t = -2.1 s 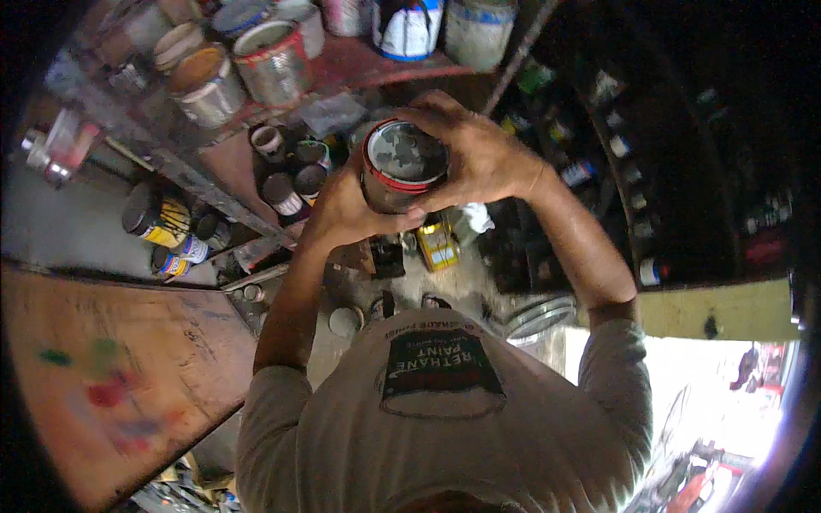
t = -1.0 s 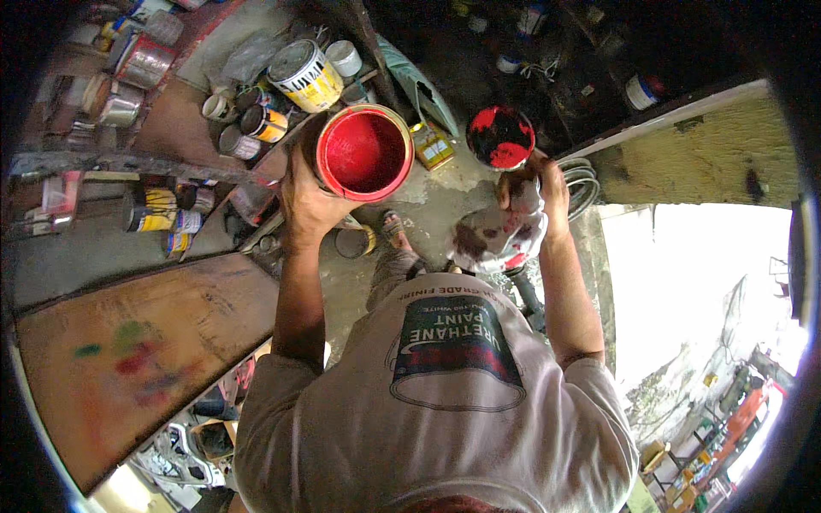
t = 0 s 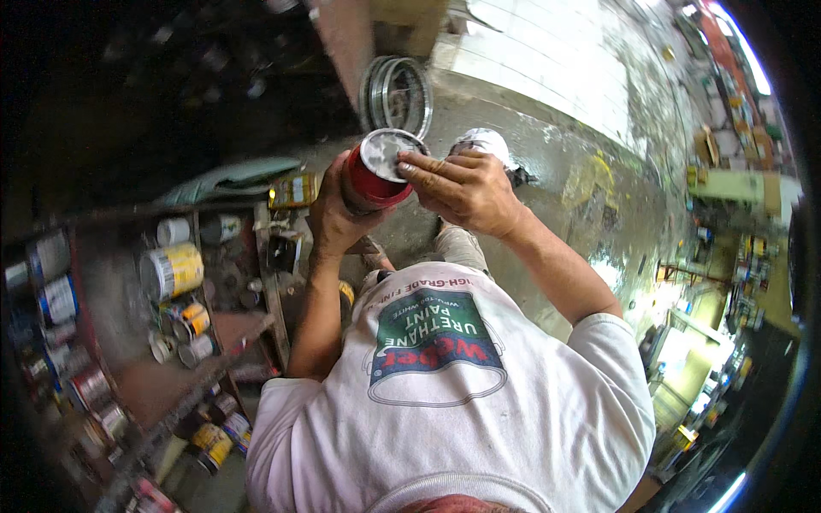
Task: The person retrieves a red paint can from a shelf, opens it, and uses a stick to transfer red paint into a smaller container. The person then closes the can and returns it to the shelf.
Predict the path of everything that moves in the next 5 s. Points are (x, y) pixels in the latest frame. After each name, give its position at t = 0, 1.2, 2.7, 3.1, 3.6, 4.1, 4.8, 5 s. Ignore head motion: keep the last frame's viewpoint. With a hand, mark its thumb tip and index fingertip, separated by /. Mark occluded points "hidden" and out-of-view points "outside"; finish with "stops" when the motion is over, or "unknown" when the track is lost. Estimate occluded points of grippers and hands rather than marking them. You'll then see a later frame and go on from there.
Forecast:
red paint can: (376, 181) (616, 49) (699, 63) (708, 66) (716, 68) (722, 72) (723, 62) (724, 61)
round paint-stained metal lid: (393, 155) (613, 36) (701, 59) (711, 63) (720, 67) (726, 70) (727, 56) (722, 52)
stained white rag: (481, 145) (600, 252) (665, 180) (687, 143) hidden hidden (723, 64) (723, 62)
metal putty knife: hidden (605, 67) (694, 65) (705, 68) (710, 65) (717, 57) (718, 50) (715, 47)
left hand: (390, 208)/(345, 155) (619, 67)/(612, 47) (699, 70)/(698, 63) (709, 73)/(707, 65) (715, 72)/(713, 63) (721, 64)/(722, 64) (722, 52)/(722, 53) (718, 47)/(718, 48)
right hand: (423, 198)/(406, 170) (613, 235)/(610, 240) (665, 172)/(663, 181) (689, 136)/(687, 144) (718, 69)/(720, 69) (721, 71)/(724, 73) (721, 60)/(726, 65) (721, 59)/(727, 64)

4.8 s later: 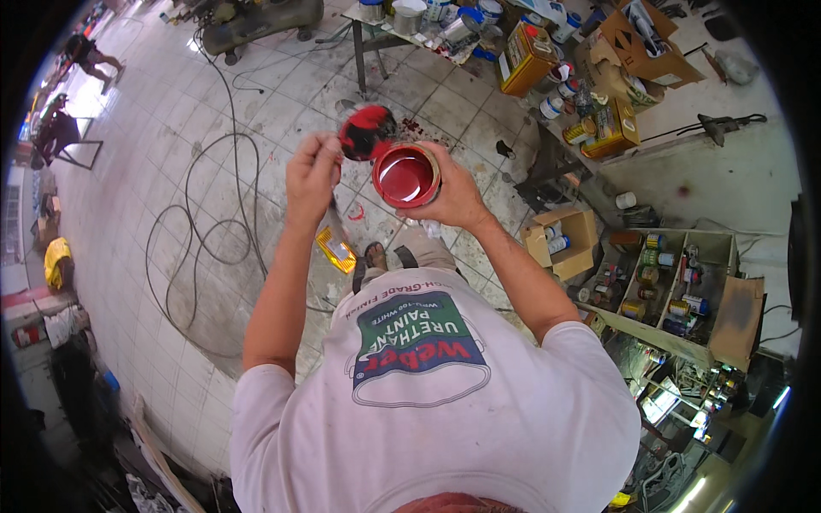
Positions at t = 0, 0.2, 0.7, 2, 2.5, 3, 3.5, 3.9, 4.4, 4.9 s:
red paint can: (407, 177) (382, 115) (365, 54) (375, 3) outside stops
round paint-stained metal lid: (367, 132) (315, 82) (300, 43) hidden (351, 10) stops
stained white rag: (432, 228) (400, 164) (370, 81) hidden (369, 0) stops
metal putty knife: (335, 223) (299, 163) (280, 89) outside outside outside outside outside outside outside
left hand: (333, 144)/(337, 145) (288, 97)/(296, 106) (286, 48)/(287, 53) outside outside outside outside outside outside outside
right hand: (401, 213)/(419, 144) (373, 147)/(399, 86) (353, 71)/(382, 40) (355, 7)/(396, 1) outside outside stops

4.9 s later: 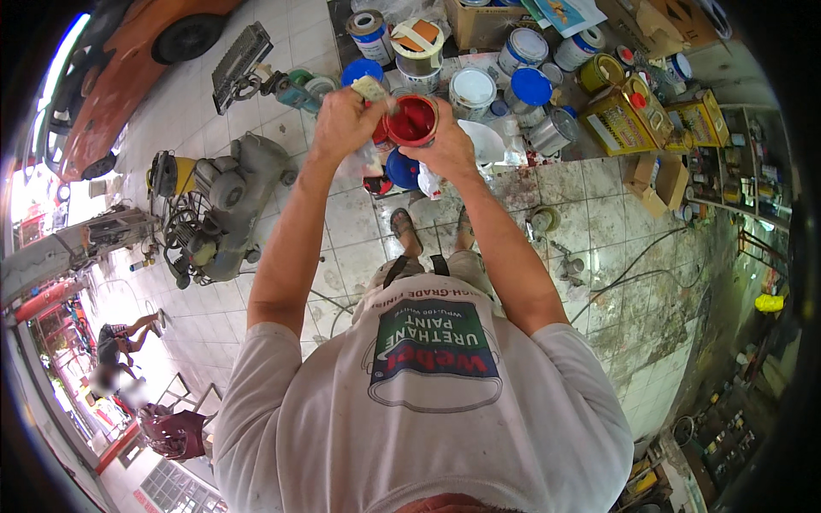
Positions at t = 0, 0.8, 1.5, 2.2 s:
metal putty knife: (366, 159) (329, 167) (328, 170) (309, 180)
wooden stir stick with red tip: (382, 99) (352, 109) (318, 120) (319, 140)
left hand: (399, 105)/(389, 99) (338, 99)/(335, 105) (321, 116)/(319, 120) (301, 140)/(303, 147)

